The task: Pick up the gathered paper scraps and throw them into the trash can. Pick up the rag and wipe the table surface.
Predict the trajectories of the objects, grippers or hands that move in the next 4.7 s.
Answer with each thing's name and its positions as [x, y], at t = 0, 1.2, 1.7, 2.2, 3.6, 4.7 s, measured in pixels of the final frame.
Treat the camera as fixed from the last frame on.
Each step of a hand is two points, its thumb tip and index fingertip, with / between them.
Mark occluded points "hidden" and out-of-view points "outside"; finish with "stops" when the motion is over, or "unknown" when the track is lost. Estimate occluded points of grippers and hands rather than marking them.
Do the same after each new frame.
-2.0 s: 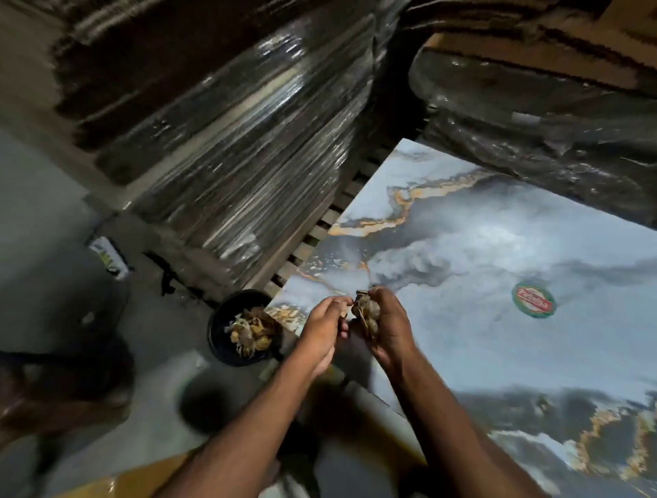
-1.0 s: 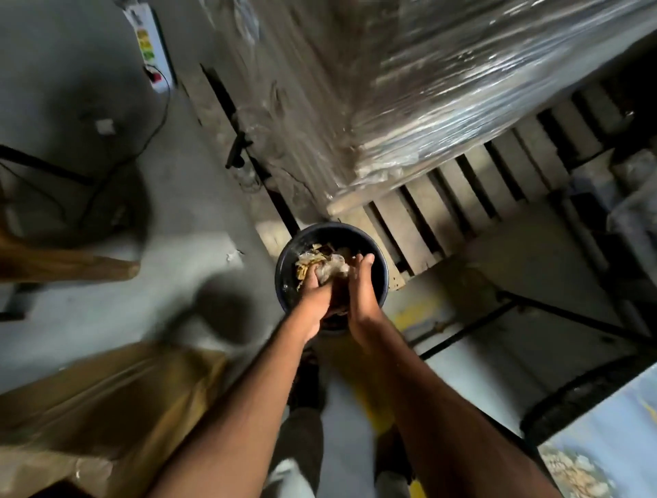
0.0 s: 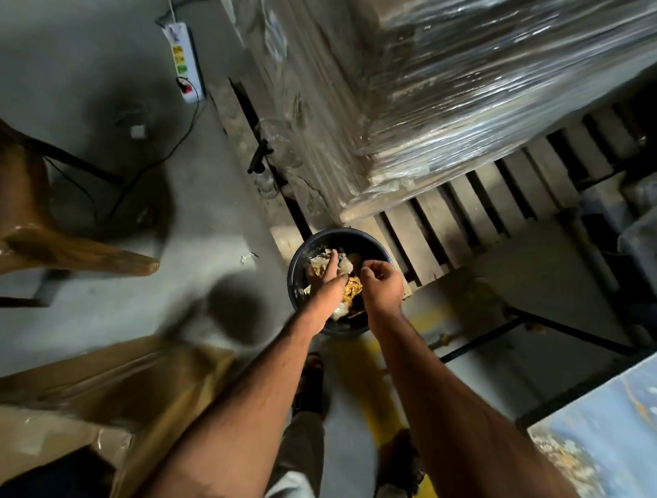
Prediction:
dark folded rag: [64, 478] [64, 478] [64, 478] [73, 494] hidden outside
left hand: [346, 270]/[334, 250] outside outside outside unknown
right hand: [363, 269]/[361, 265] outside outside outside/[24, 467] unknown

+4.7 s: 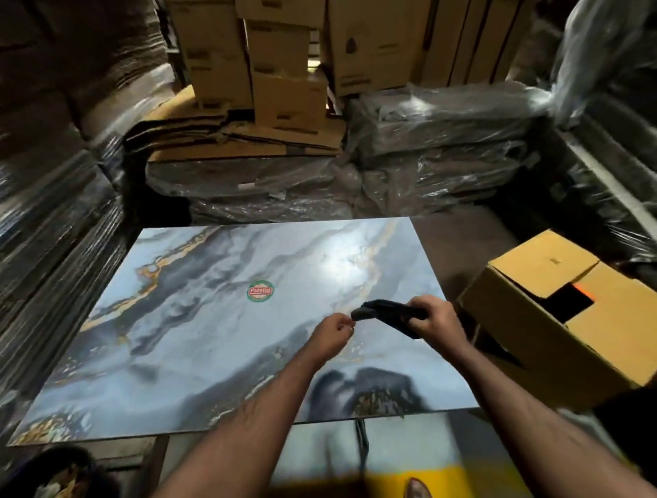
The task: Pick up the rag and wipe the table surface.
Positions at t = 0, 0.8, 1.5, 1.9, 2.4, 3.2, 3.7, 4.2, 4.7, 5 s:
dark folded rag: [392, 314] [423, 376] [443, 375] [449, 395] [445, 383] [427, 340] [426, 329] [407, 283] [396, 256] [405, 274]
left hand: [349, 331]/[354, 328] [402, 400]/[379, 351] [414, 394]/[392, 339] [415, 393]/[393, 336] [416, 394]/[393, 334] [413, 391]/[392, 328] [377, 310]/[368, 275] [372, 312]/[366, 275] [372, 311]/[367, 275] [370, 284]/[361, 252]
right hand: [407, 322]/[410, 322] [434, 380]/[415, 364] [443, 405]/[427, 366] [455, 421]/[434, 390] [449, 413]/[430, 374] [431, 361]/[415, 335] [430, 355]/[414, 330] [403, 297]/[394, 280] [387, 264]/[382, 247] [404, 284]/[391, 269]

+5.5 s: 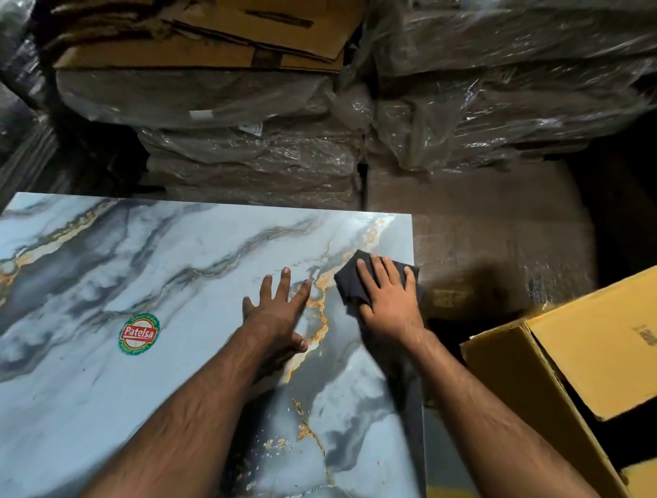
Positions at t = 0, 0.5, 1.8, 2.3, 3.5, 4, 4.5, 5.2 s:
dark folded rag: [374, 280] [378, 237] [327, 230] [319, 259] [307, 311] [297, 372] [291, 400] [281, 413]
left hand: [306, 346]/[308, 279] [304, 344]/[308, 278] [307, 342]/[290, 277] [268, 374]/[244, 313] [252, 406]/[236, 334] [219, 450]/[221, 360] [217, 451]/[220, 361] outside/[210, 419]
right hand: [362, 301]/[362, 261] [359, 249]/[366, 218] [305, 242]/[311, 211] [302, 276]/[303, 244] [287, 332]/[291, 292] [276, 409]/[284, 360] [265, 446]/[275, 395] [247, 450]/[268, 386]

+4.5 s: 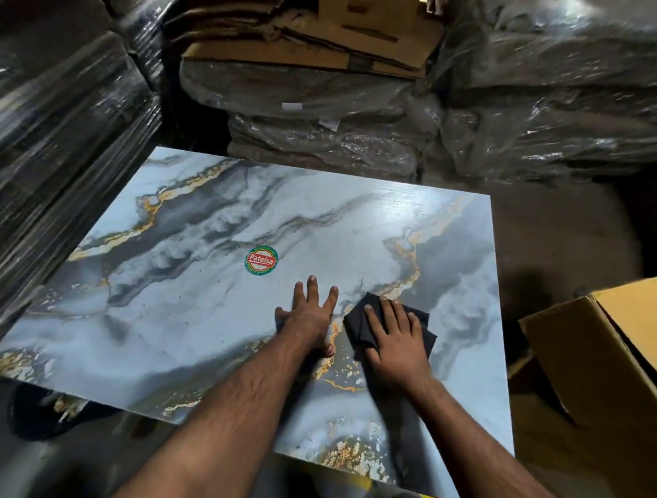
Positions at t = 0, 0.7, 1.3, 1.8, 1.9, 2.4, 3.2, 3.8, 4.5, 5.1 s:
dark folded rag: [388, 325] [386, 329] [375, 367] [373, 414] [376, 396] [370, 436] [356, 433] [319, 410] [320, 343] [321, 330]
left hand: [329, 354]/[332, 285] [311, 398]/[326, 327] [311, 397]/[324, 328] [293, 438]/[307, 362] [293, 437]/[306, 362] [292, 436]/[294, 359] [266, 438]/[272, 363] [268, 437]/[274, 361] [261, 397]/[268, 341] [270, 327]/[278, 287]
right hand: [369, 356]/[370, 325] [362, 349]/[368, 312] [351, 388]/[359, 346] [346, 440]/[350, 381] [352, 413]/[357, 362] [345, 479]/[351, 423] [329, 481]/[338, 430] [299, 434]/[298, 378] [301, 362]/[301, 317] [301, 346]/[305, 303]

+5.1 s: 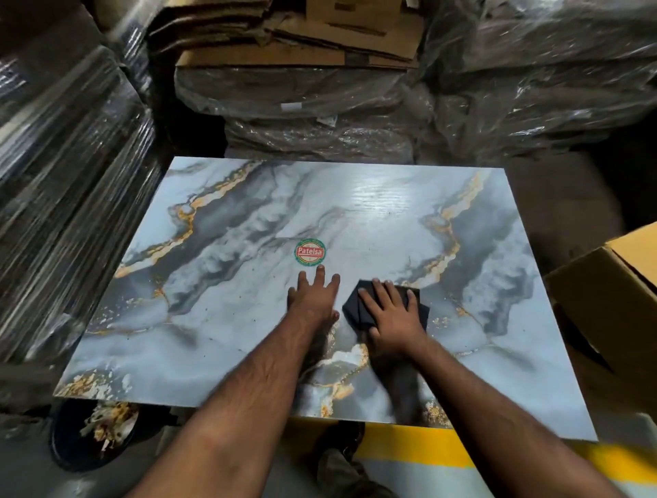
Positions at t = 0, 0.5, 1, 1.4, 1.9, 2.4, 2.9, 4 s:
dark folded rag: [385, 307] [385, 317] [383, 288] [380, 232] [376, 240] [378, 231] [373, 203] [362, 179]
left hand: [335, 312]/[334, 274] [331, 291]/[327, 267] [332, 253]/[329, 217] [337, 251]/[333, 216] [336, 237]/[328, 199] stops
right hand: [369, 324]/[364, 285] [372, 337]/[363, 292] [365, 322]/[363, 275] [367, 247]/[360, 215] [364, 255]/[357, 221] [369, 248]/[362, 214] [362, 215]/[359, 186] [349, 187]/[350, 161]

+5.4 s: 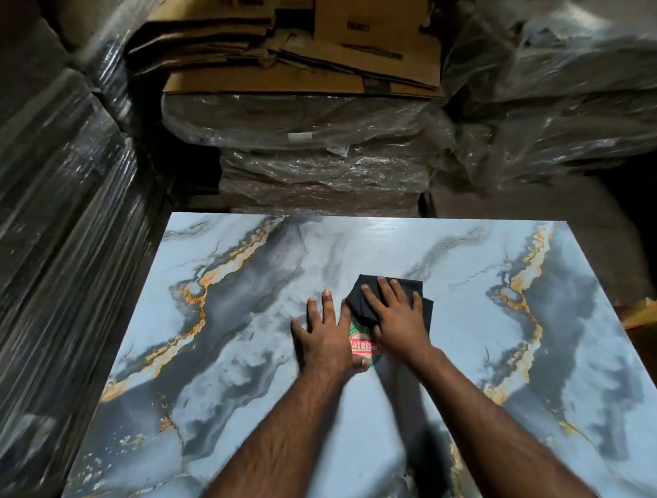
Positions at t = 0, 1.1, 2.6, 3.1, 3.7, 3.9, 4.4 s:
dark folded rag: [389, 305] [388, 333] [407, 461] [395, 408] [398, 413] [401, 479] [399, 452]
left hand: [368, 359]/[344, 296] [352, 417]/[332, 346] outside/[342, 432] outside/[342, 432] outside/[325, 470] outside/[321, 480] outside/[318, 483]
right hand: [377, 323]/[366, 283] [374, 356]/[364, 310] [390, 488]/[376, 425] [380, 428]/[368, 377] [380, 433]/[371, 382] outside/[372, 440] [376, 479]/[372, 419]

